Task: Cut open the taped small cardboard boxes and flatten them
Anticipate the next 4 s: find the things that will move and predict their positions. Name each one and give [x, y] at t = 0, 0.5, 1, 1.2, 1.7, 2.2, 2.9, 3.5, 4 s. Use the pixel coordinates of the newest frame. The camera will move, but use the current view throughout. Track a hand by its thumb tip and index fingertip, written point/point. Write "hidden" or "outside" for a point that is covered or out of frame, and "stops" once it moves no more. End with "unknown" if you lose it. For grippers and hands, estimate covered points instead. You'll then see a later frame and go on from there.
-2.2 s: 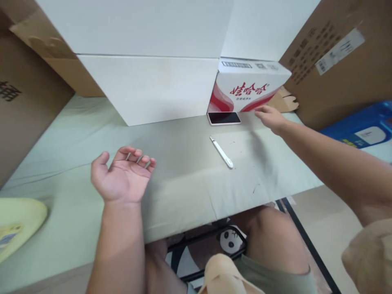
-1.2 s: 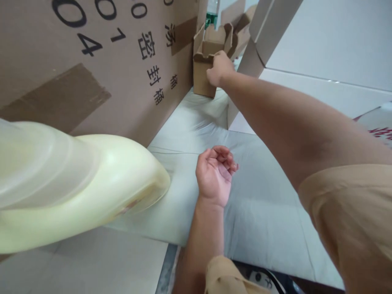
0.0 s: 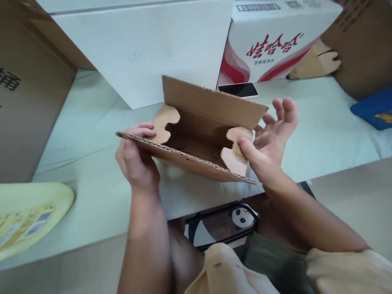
small brown cardboard box: [196, 135] [205, 145] [204, 144] [206, 147] [185, 141] [194, 104] [199, 134] [192, 158] [199, 158]
white utility knife: [230, 121] [230, 121] [230, 121] [230, 121] [230, 121] [230, 121] [230, 121] [233, 131] [237, 124]
left hand: [124, 135]/[153, 136] [157, 125]/[153, 126] [160, 129]/[160, 119] [159, 133]/[168, 124] [129, 137]/[136, 125] [158, 129]/[177, 145] [157, 133]/[158, 134] [154, 136]/[148, 126] [164, 135]/[157, 125]
right hand: [239, 138]/[274, 98] [255, 145]/[237, 142] [247, 147]/[235, 146] [248, 148]/[232, 151] [248, 139]/[230, 126] [229, 159]/[217, 135] [236, 152]/[236, 151] [230, 140]/[230, 133] [240, 131]/[235, 122]

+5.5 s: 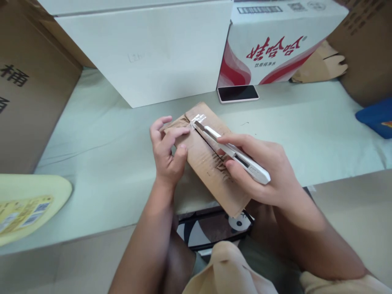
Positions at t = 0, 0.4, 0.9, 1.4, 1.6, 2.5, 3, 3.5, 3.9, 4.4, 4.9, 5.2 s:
white utility knife: [233, 153] [226, 152] [224, 155] [222, 159] [219, 158] [228, 162] [240, 163] [243, 154] [231, 158] [238, 154] [239, 150] [240, 148]
left hand: [186, 146]/[189, 132] [185, 146]/[187, 134] [185, 146]/[191, 132] [184, 146]/[192, 133] [184, 145]/[191, 132] [184, 146]/[192, 130] [177, 144]/[176, 120] [173, 132]/[171, 124] [175, 132]/[170, 125] [173, 130]/[170, 124] stops
right hand: [226, 161]/[215, 149] [224, 161]/[208, 148] [224, 161]/[207, 149] [221, 164]/[205, 154] [220, 164]/[204, 154] [224, 169]/[209, 158] [233, 166]/[215, 157] [236, 163]/[218, 149] [229, 168]/[207, 154] [232, 166]/[209, 150] [234, 159]/[213, 142] [236, 157]/[216, 139]

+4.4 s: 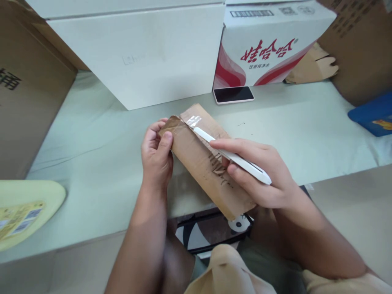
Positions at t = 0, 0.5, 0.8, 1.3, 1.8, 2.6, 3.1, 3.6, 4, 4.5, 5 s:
white utility knife: [232, 155] [233, 151] [233, 149] [232, 148] [229, 150] [227, 146] [227, 150] [230, 147] [232, 145] [231, 147] [230, 149]
left hand: [168, 132]/[165, 126] [168, 132]/[165, 126] [170, 131]/[168, 127] [171, 131]/[167, 127] [170, 130]/[167, 126] [167, 129]/[167, 127] [168, 130]/[166, 127] [168, 130]/[165, 127] [168, 130]/[165, 128] [163, 129]/[163, 131] [159, 127]/[162, 134]
right hand: [227, 167]/[203, 151] [228, 160]/[207, 143] [230, 158]/[210, 141] [224, 154]/[212, 140] [221, 161]/[210, 145] [226, 150]/[213, 141] [222, 157]/[213, 148] [227, 154]/[217, 145] [231, 151]/[221, 141] [230, 152]/[222, 143] [231, 155]/[220, 148]

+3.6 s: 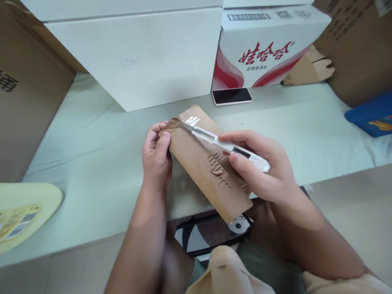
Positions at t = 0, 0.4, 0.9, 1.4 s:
left hand: [167, 131]/[164, 129] [167, 131]/[164, 129] [162, 130]/[162, 132] [158, 129]/[161, 136]

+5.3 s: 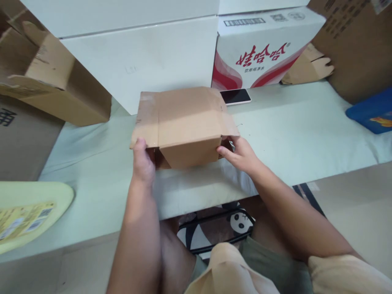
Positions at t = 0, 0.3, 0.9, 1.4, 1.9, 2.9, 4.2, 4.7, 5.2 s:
small brown cardboard box: [186, 127] [186, 124] [191, 140] [189, 156] [174, 135] [373, 67] [303, 71] [299, 68] [302, 67]
right hand: [213, 148]/[216, 146] [225, 135]/[226, 134] [243, 126]/[233, 125] [245, 126]/[240, 136] [246, 120]/[246, 122] [331, 140]/[331, 155] [294, 84]/[290, 81] [287, 85]/[280, 81] [259, 100]/[252, 96]

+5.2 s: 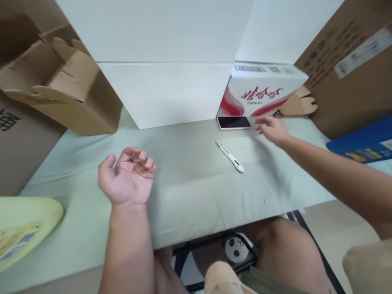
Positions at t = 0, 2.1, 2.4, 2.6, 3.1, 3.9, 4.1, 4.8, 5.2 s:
small brown cardboard box with torn surface: [70, 91] [187, 179] [188, 171] [191, 168] [191, 177] [169, 127] [195, 128] [193, 181] [195, 182]
right hand: [260, 128]/[254, 123] [251, 189]/[244, 191] [247, 186]/[254, 165] [233, 184]/[242, 159] [233, 197]/[219, 177] [229, 196]/[223, 161] [232, 196]/[225, 162] [236, 205]/[217, 188] [239, 196]/[219, 183]

